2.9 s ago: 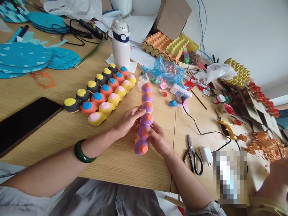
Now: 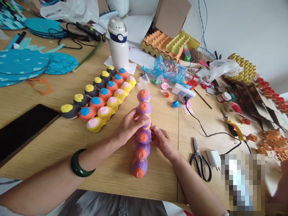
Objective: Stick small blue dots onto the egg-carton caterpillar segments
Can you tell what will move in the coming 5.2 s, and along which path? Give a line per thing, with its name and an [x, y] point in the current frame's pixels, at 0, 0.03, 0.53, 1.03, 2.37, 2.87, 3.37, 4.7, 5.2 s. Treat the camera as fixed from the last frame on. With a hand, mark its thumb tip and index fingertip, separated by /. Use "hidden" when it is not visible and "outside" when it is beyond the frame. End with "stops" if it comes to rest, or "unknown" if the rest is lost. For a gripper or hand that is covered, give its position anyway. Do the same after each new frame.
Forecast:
purple and orange egg-carton caterpillar: [143, 131] [143, 131] [148, 146] [148, 147] hidden hidden [139, 131] [133, 134] [133, 134]
left hand: [151, 118]/[149, 113] [151, 118]/[148, 112] [159, 130]/[158, 123] [152, 119]/[150, 128] unknown
right hand: [156, 123]/[147, 131] [156, 123]/[147, 131] [153, 123]/[151, 124] [153, 123]/[152, 120] [147, 112]/[144, 96] [151, 107]/[148, 94] [162, 99]/[158, 95] [177, 87]/[162, 82] [178, 91]/[171, 88]

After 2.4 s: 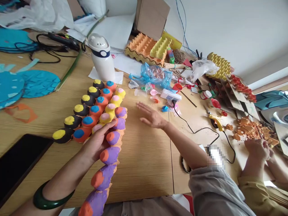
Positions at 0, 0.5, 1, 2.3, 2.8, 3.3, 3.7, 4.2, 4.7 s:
purple and orange egg-carton caterpillar: hidden hidden [134, 142] [129, 144] [129, 144] [129, 144] [129, 144] [130, 145] [131, 147]
right hand: [139, 121]/[134, 106] [143, 115]/[138, 103] [151, 107]/[147, 102] [164, 94]/[150, 90] [165, 97]/[159, 95] [161, 110]/[160, 109] [149, 119]/[145, 115] [150, 120]/[147, 111] [169, 109]/[166, 108]

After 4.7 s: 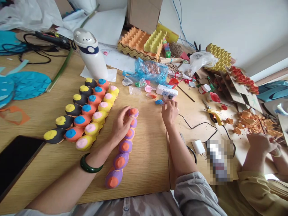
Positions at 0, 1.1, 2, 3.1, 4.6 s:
small plastic bag of blue clay: [160, 102] [141, 116] [138, 116] [137, 116] [147, 111]
left hand: [133, 114]/[131, 107] [136, 118]/[137, 107] [136, 117]/[135, 109] [135, 117]/[136, 111] [128, 112]/[128, 105]
right hand: [165, 104]/[163, 104] [146, 115]/[146, 115] [145, 117]/[144, 119] [148, 117]/[143, 120] [149, 114]/[149, 116]

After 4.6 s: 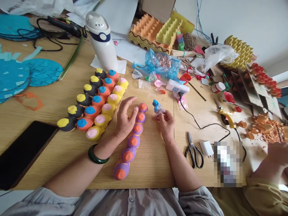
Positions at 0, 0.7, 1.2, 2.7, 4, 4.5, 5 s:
small plastic bag of blue clay: [158, 107] [150, 112] [150, 115] [150, 112] [148, 115] [149, 115] [151, 113]
left hand: [138, 107]/[138, 99] [148, 119]/[147, 126] [148, 121]/[147, 128] [147, 112]/[148, 110] [147, 116]/[147, 117] [147, 115]/[146, 116] [150, 113]/[146, 115]
right hand: [158, 110]/[158, 113] [153, 119]/[150, 118] [154, 119]/[149, 111] [155, 114]/[153, 112] [149, 119]/[151, 121] [150, 118]/[152, 120] [158, 114]/[158, 116]

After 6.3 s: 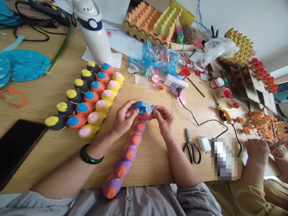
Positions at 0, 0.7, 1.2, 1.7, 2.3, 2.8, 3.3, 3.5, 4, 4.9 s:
small plastic bag of blue clay: [144, 107] [141, 110] [141, 112] [141, 113] [142, 114] [141, 113] [140, 114] [140, 114] stops
small pinch of blue clay: hidden hidden hidden [157, 110] [151, 111] [155, 108] [155, 109] [147, 112] [153, 109] [151, 107]
left hand: [142, 108]/[142, 102] [149, 112]/[146, 108] [151, 112]/[148, 113] [150, 112]/[147, 118] [148, 113]/[146, 118] [146, 112]/[147, 114] [146, 111]/[146, 116] [146, 111]/[145, 115] [145, 113]/[146, 115] [144, 112]/[143, 113]
right hand: [153, 110]/[153, 109] [151, 115]/[148, 111] [151, 115]/[147, 111] [155, 113]/[152, 110] [155, 113]/[151, 110] [158, 111]/[154, 108] [156, 111]/[153, 110] [152, 113]/[149, 111] [154, 112]/[150, 108] [153, 115]/[148, 106]

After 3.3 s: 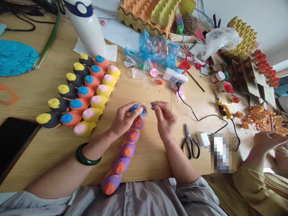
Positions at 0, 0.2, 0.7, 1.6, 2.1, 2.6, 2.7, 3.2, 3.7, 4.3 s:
small plastic bag of blue clay: [138, 110] [138, 110] [138, 109] [137, 108] [136, 108] [135, 106] stops
small pinch of blue clay: [153, 104] [145, 108] [151, 104] [149, 103] [152, 105] [152, 105] [155, 106] [151, 105] [155, 106] hidden
left hand: [144, 107]/[144, 112] [144, 107]/[144, 111] [143, 109]/[144, 111] [142, 108]/[141, 109] [141, 108]/[142, 108] [140, 106]/[140, 105] stops
right hand: [154, 107]/[151, 105] [151, 109]/[147, 107] [153, 107]/[148, 104] [152, 110]/[146, 101] [155, 105]/[152, 104] [153, 103]/[152, 105] [156, 101]/[152, 108] [152, 106]/[150, 99] [155, 103]/[151, 101] [157, 101]/[155, 102]

